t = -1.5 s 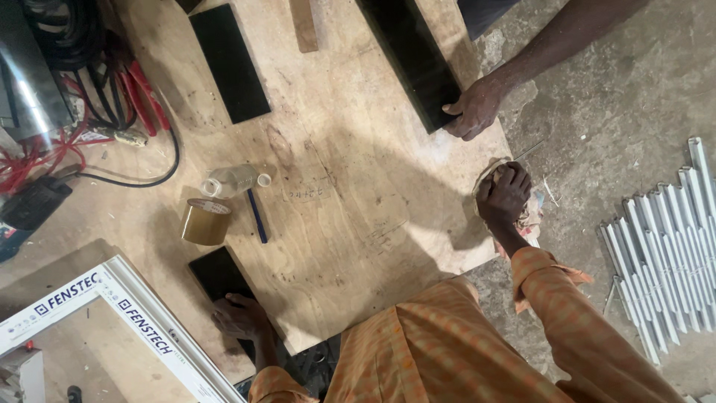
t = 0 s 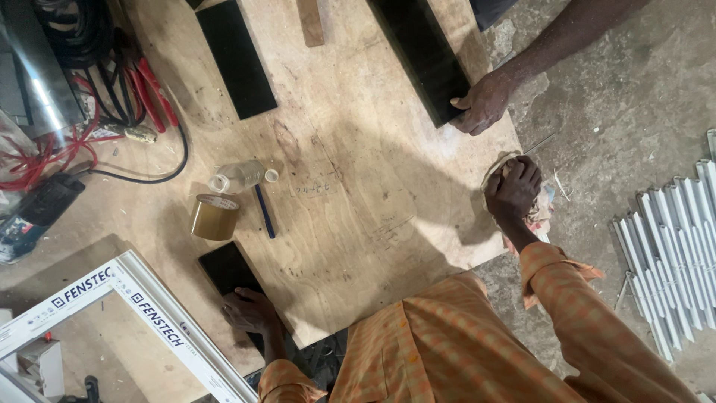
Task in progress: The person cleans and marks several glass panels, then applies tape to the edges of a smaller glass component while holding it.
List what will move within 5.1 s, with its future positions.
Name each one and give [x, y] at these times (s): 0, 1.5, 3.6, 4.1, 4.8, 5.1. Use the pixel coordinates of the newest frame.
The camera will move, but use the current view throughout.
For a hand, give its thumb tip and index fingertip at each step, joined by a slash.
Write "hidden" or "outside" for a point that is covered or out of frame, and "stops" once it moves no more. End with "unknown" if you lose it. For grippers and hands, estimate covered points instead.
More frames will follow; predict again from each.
long dark tinted glass strip: [412, 56] [412, 56] hidden [379, 109] [362, 217] [344, 250]
left hand: [236, 290]/[242, 300] [243, 272]/[242, 281] [394, 308]/[401, 303] [380, 258]/[383, 240] [370, 300]/[368, 292] [358, 341]/[350, 330]

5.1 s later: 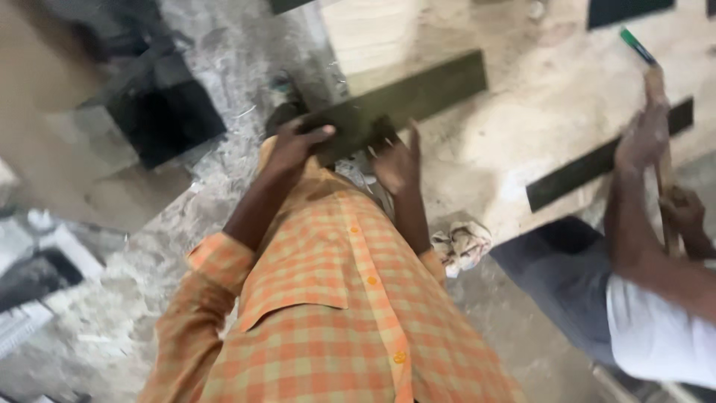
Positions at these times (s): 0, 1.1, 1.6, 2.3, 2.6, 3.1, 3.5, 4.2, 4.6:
long dark tinted glass strip: [394, 106] [407, 70] [388, 42] [381, 44] [378, 40] [384, 39] [386, 42] [380, 35] [388, 40]
stack of dark glass strips: [403, 13] [403, 13] [383, 38] [376, 42] [372, 39] [379, 37] [379, 42] [371, 35] [382, 39]
left hand: [330, 131]/[332, 117] [331, 88]/[325, 90] [297, 68]/[299, 62] [297, 80]/[299, 76] [300, 73]/[295, 67] [296, 75]/[292, 58] [290, 72]/[290, 60] [292, 73]/[291, 64] [313, 70]/[314, 73]
right hand: [413, 127]/[386, 122] [399, 83]/[395, 80] [404, 113]/[397, 110] [375, 98]/[362, 96] [383, 99]/[369, 96] [358, 84]/[367, 30] [317, 93]/[276, 31] [316, 92]/[266, 32] [353, 66]/[361, 5]

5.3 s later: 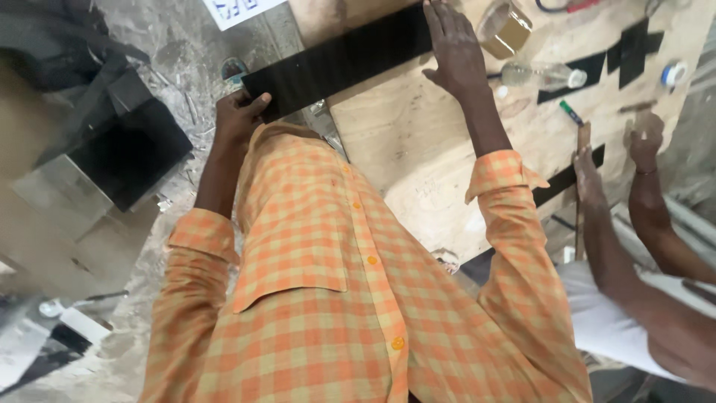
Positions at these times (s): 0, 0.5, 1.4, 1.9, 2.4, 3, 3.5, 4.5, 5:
long dark tinted glass strip: [345, 59] [328, 77] [324, 76] [312, 80] [309, 79] [290, 74] [289, 79] [464, 133] [464, 133]
stack of dark glass strips: [345, 62] [328, 79] [325, 78] [312, 82] [309, 81] [291, 76] [289, 81] [464, 133] [464, 133]
left hand: [266, 94]/[261, 100] [252, 106]/[248, 106] [254, 106]/[251, 107] [255, 110]/[252, 111] [268, 115]/[265, 109] [250, 121]/[246, 122] [250, 117]/[248, 122] [211, 170]/[219, 178] unknown
right hand: [427, 68]/[431, 2] [427, 82]/[412, 15] [428, 78]/[415, 28] [429, 82]/[414, 29] [435, 79]/[427, 23] [418, 78]/[407, 30] [416, 79]/[405, 32] [356, 193]/[365, 182] [363, 217]/[368, 208]

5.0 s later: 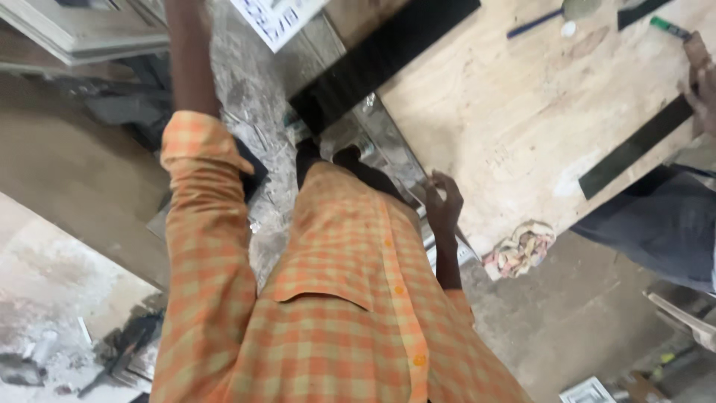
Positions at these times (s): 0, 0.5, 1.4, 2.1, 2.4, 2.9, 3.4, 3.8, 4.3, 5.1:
right hand: [432, 183]/[435, 173] [416, 192]/[419, 184] [406, 195]/[400, 194] [409, 187]/[406, 192] [415, 183]/[410, 191] [413, 183]/[408, 190] [413, 181]/[409, 188] [411, 177]/[406, 185] [416, 213]/[414, 219] [430, 258]/[422, 277]

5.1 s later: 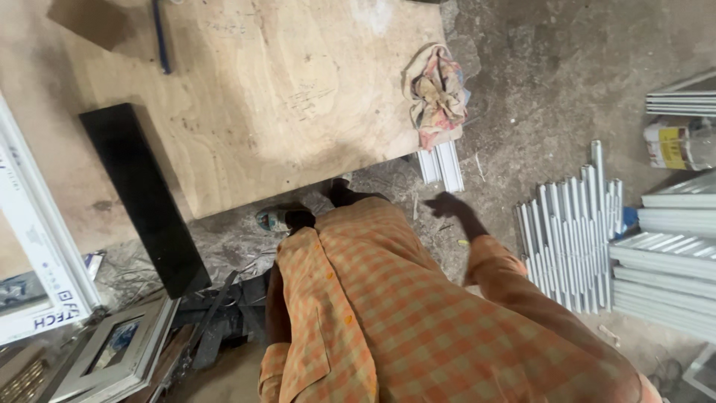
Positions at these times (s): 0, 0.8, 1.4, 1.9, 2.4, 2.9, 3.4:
stack of dark glass strips: [145, 201] [145, 201] [145, 201] [145, 201] [145, 201] [174, 202] [209, 250]
long dark tinted glass strip: hidden [327, 43] [224, 127] [160, 223] [165, 203] [158, 216] [198, 264]
left hand: [287, 256]/[297, 261] [250, 239]/[268, 232] [207, 278]/[223, 235] [224, 265]/[215, 253] [219, 246]/[216, 243] [216, 261]/[210, 259] [222, 265]/[218, 258]
right hand: [415, 201]/[430, 215] [378, 6]/[352, 17] [269, 122]/[270, 115] [218, 166]/[220, 157] [222, 151]/[224, 148] [250, 157]/[250, 160] [262, 164]/[263, 169]

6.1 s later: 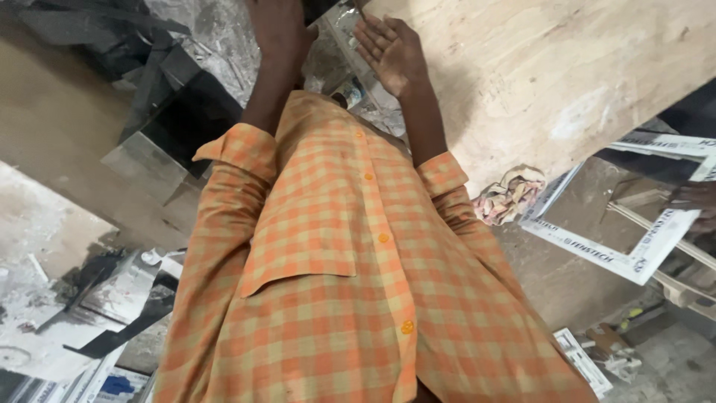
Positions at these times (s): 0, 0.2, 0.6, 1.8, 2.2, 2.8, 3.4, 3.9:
green-capped marker: hidden hidden hidden hidden hidden outside [344, 12] hidden
right hand: [390, 21]/[365, 20] [386, 35]/[363, 32] [396, 40]/[373, 37] outside outside [411, 31]/[413, 13] [335, 50]/[340, 55] [316, 44]/[321, 29]

